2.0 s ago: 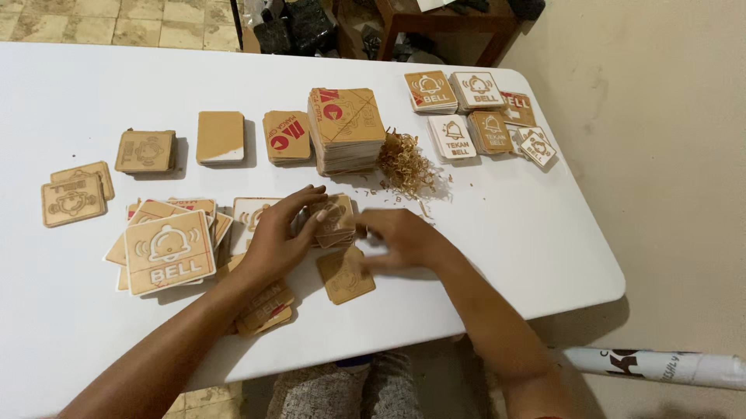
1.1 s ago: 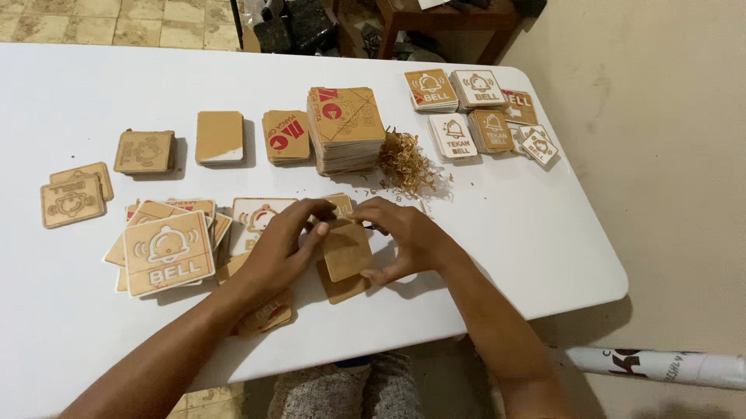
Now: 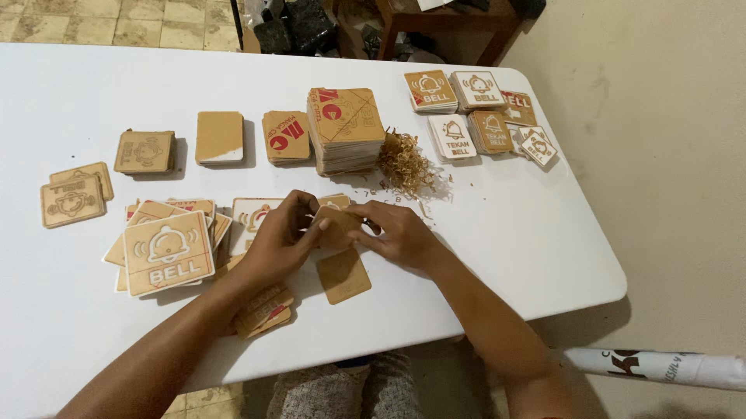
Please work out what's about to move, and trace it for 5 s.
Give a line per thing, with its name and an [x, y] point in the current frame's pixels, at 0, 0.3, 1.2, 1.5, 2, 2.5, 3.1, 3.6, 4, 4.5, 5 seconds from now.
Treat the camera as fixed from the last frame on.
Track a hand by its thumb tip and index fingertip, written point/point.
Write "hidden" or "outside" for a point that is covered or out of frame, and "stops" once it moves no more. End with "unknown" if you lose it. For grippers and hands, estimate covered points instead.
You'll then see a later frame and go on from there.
small square bell sign with tan backing paper: [336, 228] [336, 234] [330, 232] [330, 232] [330, 234] [329, 232] [331, 222] [330, 222] [322, 204] [326, 206] [327, 218]
thin strip of tan backing paper: hidden hidden hidden hidden hidden hidden hidden hidden [355, 200] [384, 181] [405, 179]
left hand: [325, 223]/[317, 212] [326, 233]/[332, 217] [324, 233]/[319, 224] [326, 234]/[319, 224] [324, 232]/[321, 222] [323, 229]/[322, 216] [320, 218]/[329, 201] [309, 203]/[323, 203] [313, 205]/[313, 191] [316, 211]/[314, 194] [320, 220]/[325, 201]
right hand: [350, 236]/[343, 208] [353, 223]/[344, 201] [350, 222]/[341, 216] [352, 223]/[342, 218] [350, 221]/[340, 218] [348, 224]/[335, 215] [354, 216]/[342, 209] [361, 215]/[347, 207] [376, 205]/[362, 194] [416, 176]/[407, 158] [462, 162]/[467, 141]

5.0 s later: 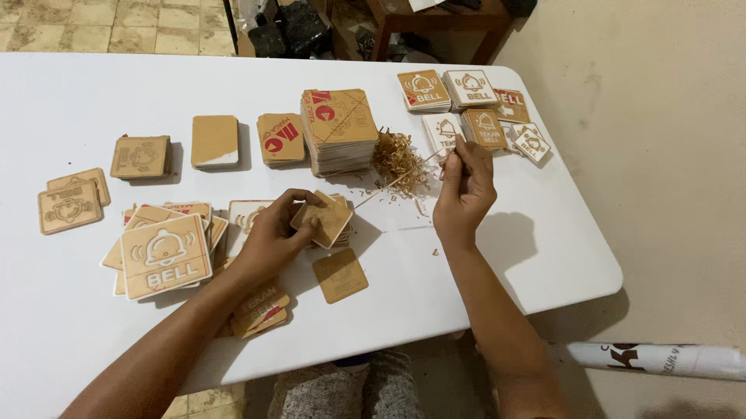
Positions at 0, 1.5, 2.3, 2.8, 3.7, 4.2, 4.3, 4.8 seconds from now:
left hand: [316, 220]/[320, 202] [318, 218]/[317, 185] [314, 222]/[317, 191] [318, 222]/[321, 193] stops
right hand: [454, 160]/[458, 139] [379, 195]/[365, 179] [349, 223]/[339, 216] [347, 222]/[340, 217] [371, 197]/[364, 192] [355, 220]/[338, 210] [355, 225]/[340, 218] [412, 173]/[400, 160]

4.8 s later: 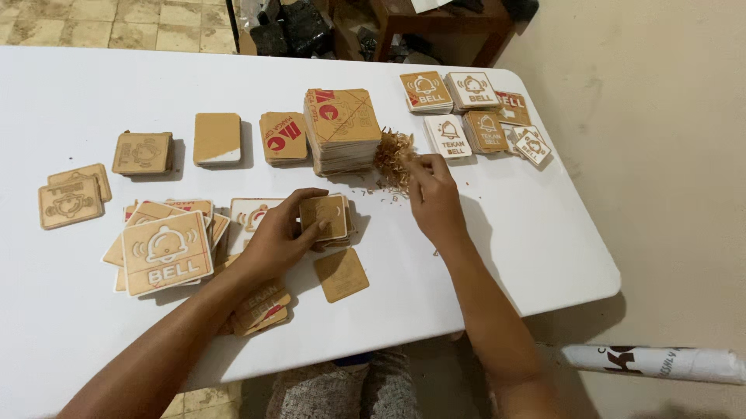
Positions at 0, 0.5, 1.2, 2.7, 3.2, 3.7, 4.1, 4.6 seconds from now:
right hand: [415, 174]/[403, 160] [352, 213]/[352, 181] [360, 210]/[343, 192] [353, 223]/[345, 221] [351, 222]/[343, 221] [354, 218]/[349, 214] [401, 182]/[391, 173] [354, 222]/[339, 212]

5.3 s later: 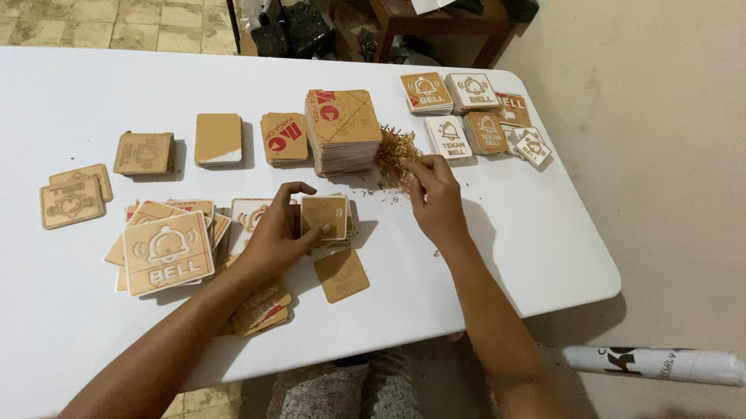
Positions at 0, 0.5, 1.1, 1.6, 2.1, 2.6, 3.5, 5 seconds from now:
right hand: [417, 174]/[403, 159] [402, 179]/[390, 157] [359, 229]/[345, 222] [360, 227]/[347, 222] [361, 228]/[349, 226] [357, 230]/[346, 227] [359, 225]/[340, 220] [426, 179]/[420, 147]

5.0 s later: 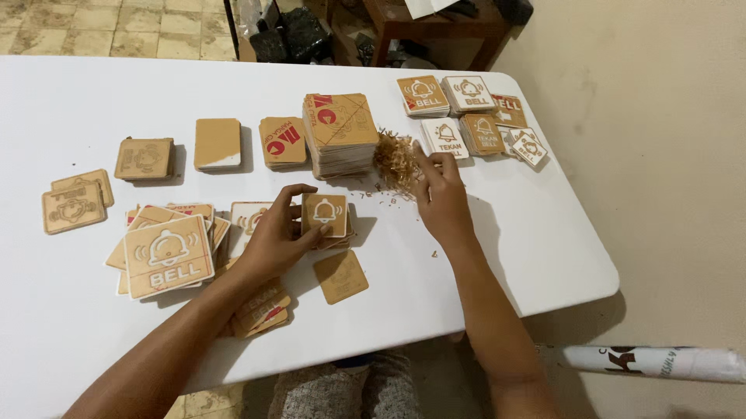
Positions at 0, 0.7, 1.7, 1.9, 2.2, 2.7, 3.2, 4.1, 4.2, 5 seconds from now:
right hand: [423, 180]/[416, 148] [345, 230]/[333, 218] [343, 228]/[327, 216] [344, 233]/[326, 219] [405, 183]/[392, 161] [365, 215]/[349, 198] [347, 238]/[336, 227] stops

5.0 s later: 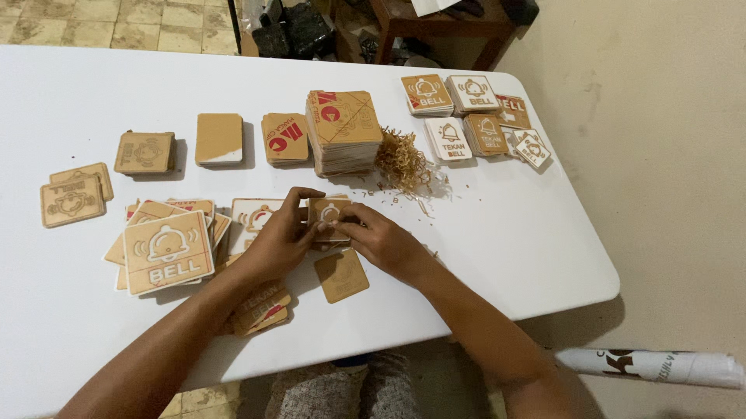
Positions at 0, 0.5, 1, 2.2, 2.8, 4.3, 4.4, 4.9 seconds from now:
left hand: [325, 224]/[326, 199] [331, 235]/[327, 197] [330, 232]/[329, 204] [331, 238]/[338, 213] [333, 234]/[338, 211] [334, 235]/[340, 211] [335, 234]/[342, 210] [327, 233]/[332, 209]
right hand: [348, 237]/[338, 229] [356, 225]/[344, 215] [416, 178]/[408, 152] [344, 233]/[336, 226] [344, 232]/[339, 226] [344, 231]/[337, 223] [349, 228]/[341, 220] [433, 180]/[421, 157]

